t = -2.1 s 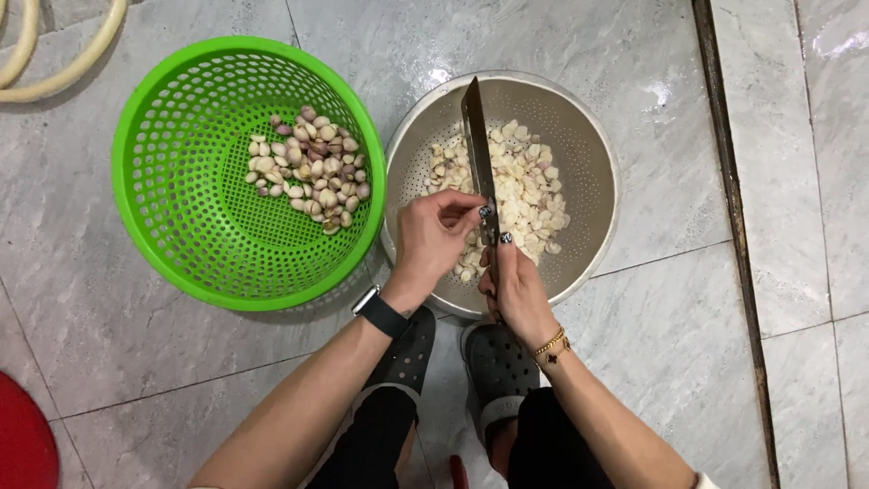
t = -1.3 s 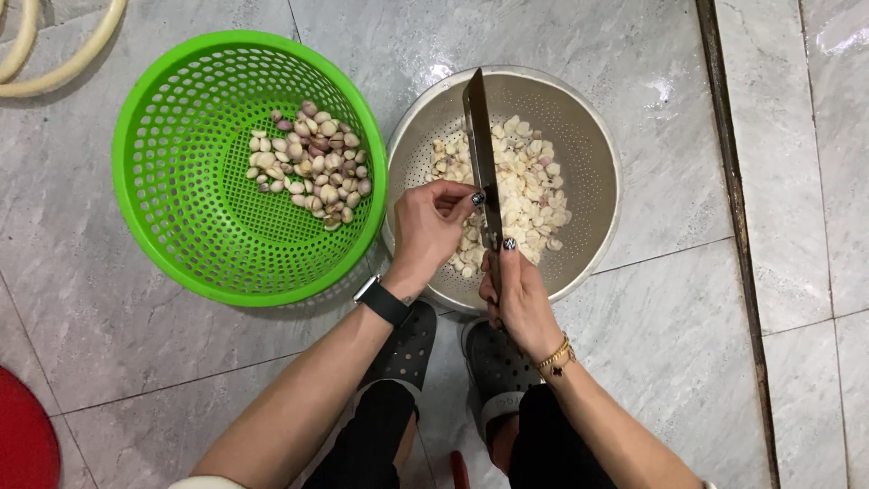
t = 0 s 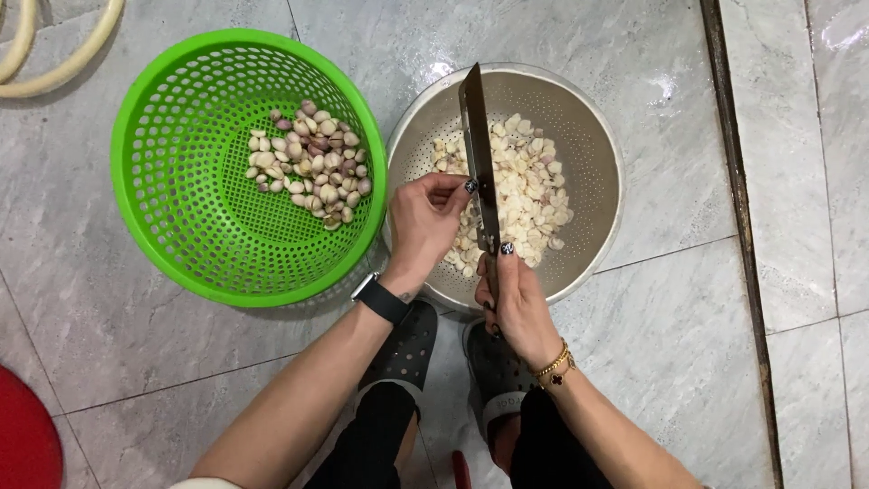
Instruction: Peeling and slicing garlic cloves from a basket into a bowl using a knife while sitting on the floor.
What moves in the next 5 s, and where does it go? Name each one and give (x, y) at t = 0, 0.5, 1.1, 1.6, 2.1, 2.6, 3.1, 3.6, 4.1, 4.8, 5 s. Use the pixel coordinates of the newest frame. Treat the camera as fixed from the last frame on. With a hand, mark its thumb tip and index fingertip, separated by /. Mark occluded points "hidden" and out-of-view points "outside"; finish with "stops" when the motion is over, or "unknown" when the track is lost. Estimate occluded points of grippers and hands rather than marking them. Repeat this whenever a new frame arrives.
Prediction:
large dark-bladed knife: (485, 186) (483, 186) (494, 188) (496, 204) (489, 205) (482, 201) (479, 211) (489, 174) (487, 196) (488, 204) (490, 203)
yellowish garlic clove: (333, 223) (333, 223) (333, 223) (334, 209) (389, 181) (454, 177) (459, 173) (485, 197) (469, 172) stops
left hand: (464, 191)/(466, 184) (463, 199)/(464, 193) (420, 190)/(417, 175) (338, 213)/(327, 202) (401, 208)/(396, 164) (448, 188)/(450, 163) (452, 180)/(451, 165) (477, 197)/(475, 184) (459, 175)/(452, 166) stops
right hand: (511, 247)/(480, 277) (509, 247)/(476, 275) (519, 241)/(487, 271) (526, 242)/(493, 277) (515, 258)/(481, 285) (512, 260)/(475, 288) (502, 277)/(472, 299) (512, 229)/(482, 258) (515, 257)/(482, 286) stops

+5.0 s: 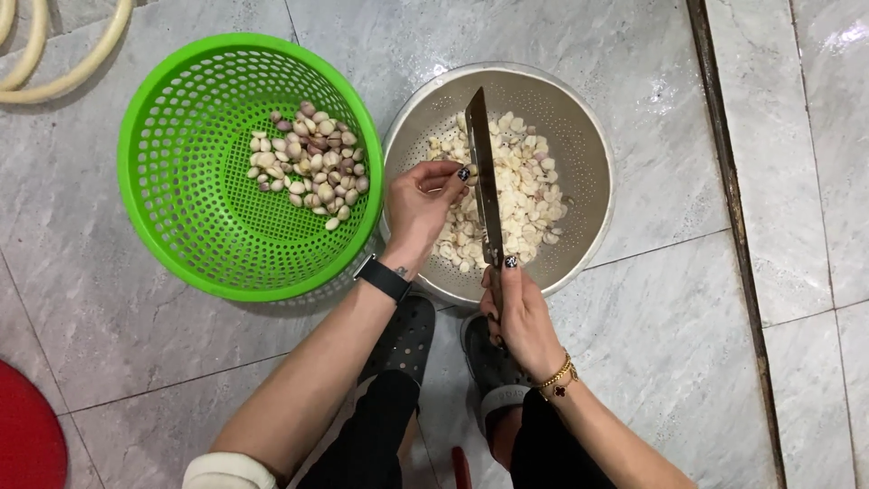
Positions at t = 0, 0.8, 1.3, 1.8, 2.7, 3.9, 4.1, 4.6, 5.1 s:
large dark-bladed knife: (487, 202) (490, 203) (486, 209) (491, 176) (486, 187) (482, 165) (481, 179) (481, 189) (476, 171)
yellowish garlic clove: (470, 171) (467, 170) (467, 175) (495, 207) (478, 191) (489, 194) (475, 179) stops
left hand: (458, 177)/(452, 165) (454, 182)/(452, 162) (461, 181)/(455, 171) (485, 212)/(484, 197) (470, 199)/(465, 187) (484, 200)/(479, 189) (468, 188)/(463, 177) (465, 181)/(460, 172) (464, 189)/(462, 179)
right hand: (516, 259)/(485, 288) (519, 258)/(484, 289) (515, 263)/(488, 296) (517, 228)/(492, 262) (512, 242)/(483, 273) (510, 217)/(486, 249) (510, 236)/(481, 269) (505, 245)/(481, 276) (502, 227)/(478, 261)

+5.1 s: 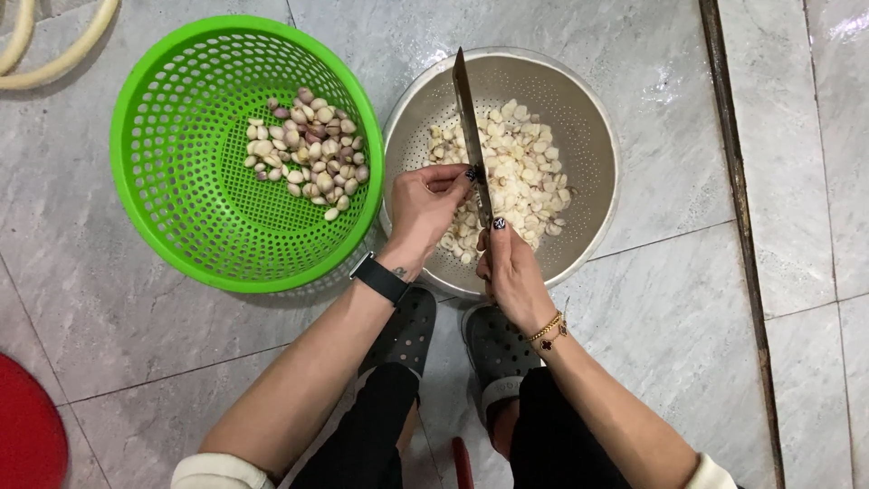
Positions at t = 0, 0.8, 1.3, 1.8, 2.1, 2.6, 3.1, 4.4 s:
large dark-bladed knife: (477, 163) (510, 177) (502, 185) (479, 193) (479, 198) (490, 186) (486, 169) (487, 195)
pale oval garlic clove: (331, 213) (331, 213) (345, 190) (451, 162) (456, 160) (475, 179) (488, 188) (472, 176)
left hand: (464, 181)/(462, 171) (309, 163)/(319, 174) (342, 202)/(342, 188) (450, 179)/(444, 163) (450, 175)/(447, 158) (471, 188)/(464, 174) (483, 195)/(477, 182) (464, 183)/(463, 170)
right hand: (503, 219)/(478, 254) (535, 224)/(504, 255) (531, 231)/(499, 264) (503, 256)/(470, 276) (502, 265)/(475, 285) (516, 242)/(484, 272) (513, 224)/(483, 255) (514, 250)/(484, 282)

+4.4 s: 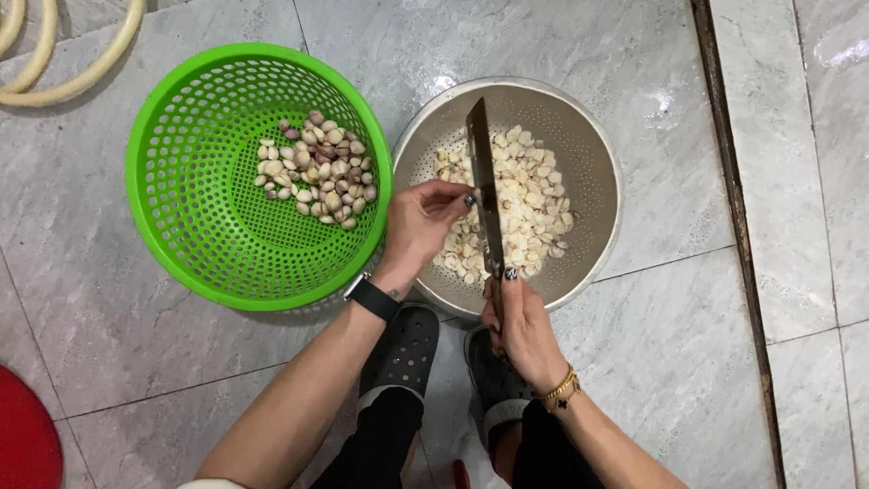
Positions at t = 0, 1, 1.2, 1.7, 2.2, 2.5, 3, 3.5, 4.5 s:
large dark-bladed knife: (489, 215) (487, 193) (484, 188) (482, 231) (494, 182) (483, 205) (480, 218) (477, 223) (514, 221)
pale oval garlic clove: (475, 197) (485, 205) (480, 201) (465, 179) (493, 217) (470, 186) (465, 175) (455, 167) hidden
left hand: (467, 203)/(465, 190) (474, 211)/(475, 201) (469, 208)/(470, 197) (457, 188)/(455, 179) (482, 224)/(486, 211) (462, 192)/(463, 184) (456, 184)/(457, 174) (446, 174)/(449, 164) (447, 188)/(449, 175)
right hand: (515, 270)/(485, 301) (513, 245)/(484, 276) (511, 242)/(482, 272) (512, 283)/(481, 314) (518, 237)/(488, 268) (512, 261)/(481, 291) (509, 271)/(478, 302) (509, 275)/(476, 307) (542, 273)/(500, 299)

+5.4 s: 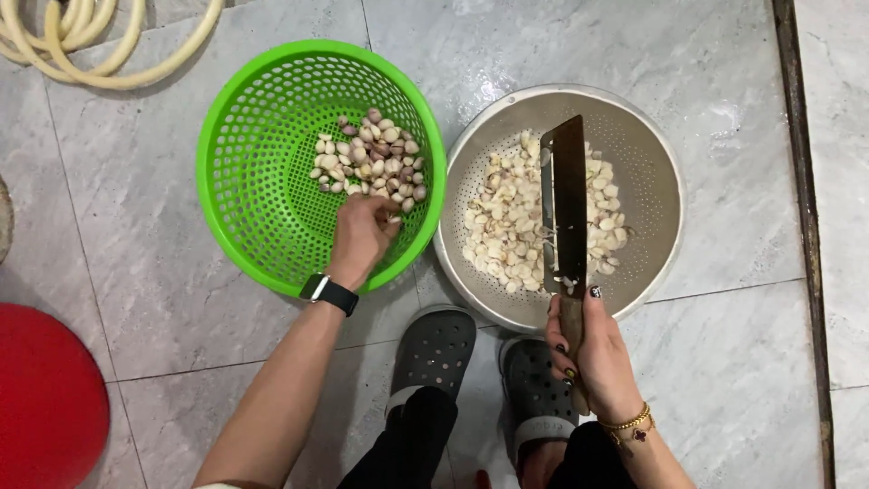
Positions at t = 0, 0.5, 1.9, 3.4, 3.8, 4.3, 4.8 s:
large dark-bladed knife: (569, 238) (555, 237) (550, 236) (543, 200) (542, 231) (532, 243) (540, 219)
plump white garlic clove: (395, 217) (468, 200) (524, 192) (542, 226) (527, 202) (514, 197) (524, 203)
left hand: (394, 228)/(395, 211) (451, 207)/(463, 183) (521, 210)/(518, 185) (529, 234)/(533, 217) (519, 209)/(517, 194) (505, 210)/(505, 197) (519, 209)/(514, 198)
right hand: (592, 289)/(546, 312) (581, 291)/(534, 317) (573, 304)/(530, 320) (568, 257)/(533, 288) (564, 289)/(528, 322) (550, 305)/(520, 331) (563, 277)/(526, 306)

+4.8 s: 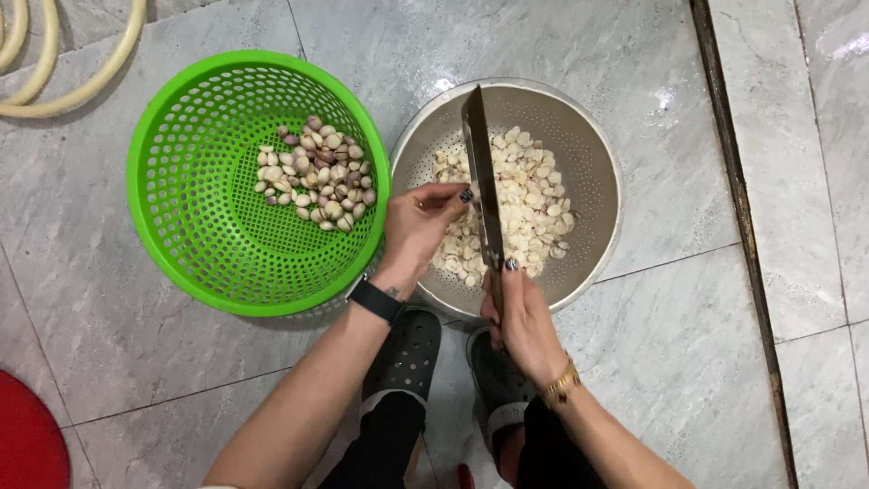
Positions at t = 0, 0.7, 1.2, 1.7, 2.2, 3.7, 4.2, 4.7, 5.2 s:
large dark-bladed knife: (489, 206) (494, 195) (493, 221) (494, 225) (490, 190) (481, 235) (492, 179) (481, 232) (479, 219)
plump white garlic clove: (472, 192) (498, 215) (477, 191) (474, 192) (498, 214) (462, 175) (490, 210) (461, 169) (466, 175)
left hand: (468, 198)/(463, 188) (486, 224)/(489, 210) (469, 201)/(469, 189) (466, 199)/(465, 188) (489, 223)/(491, 210) (455, 189)/(457, 175) (480, 214)/(485, 202) (454, 179)/(454, 168) (458, 182)/(460, 172)
right hand: (516, 261)/(485, 294) (520, 247)/(490, 280) (520, 272)/(490, 307) (523, 279)/(490, 313) (517, 243)/(492, 273) (506, 293)/(481, 316) (521, 236)/(491, 268) (510, 286)/(482, 319) (509, 271)/(480, 305)

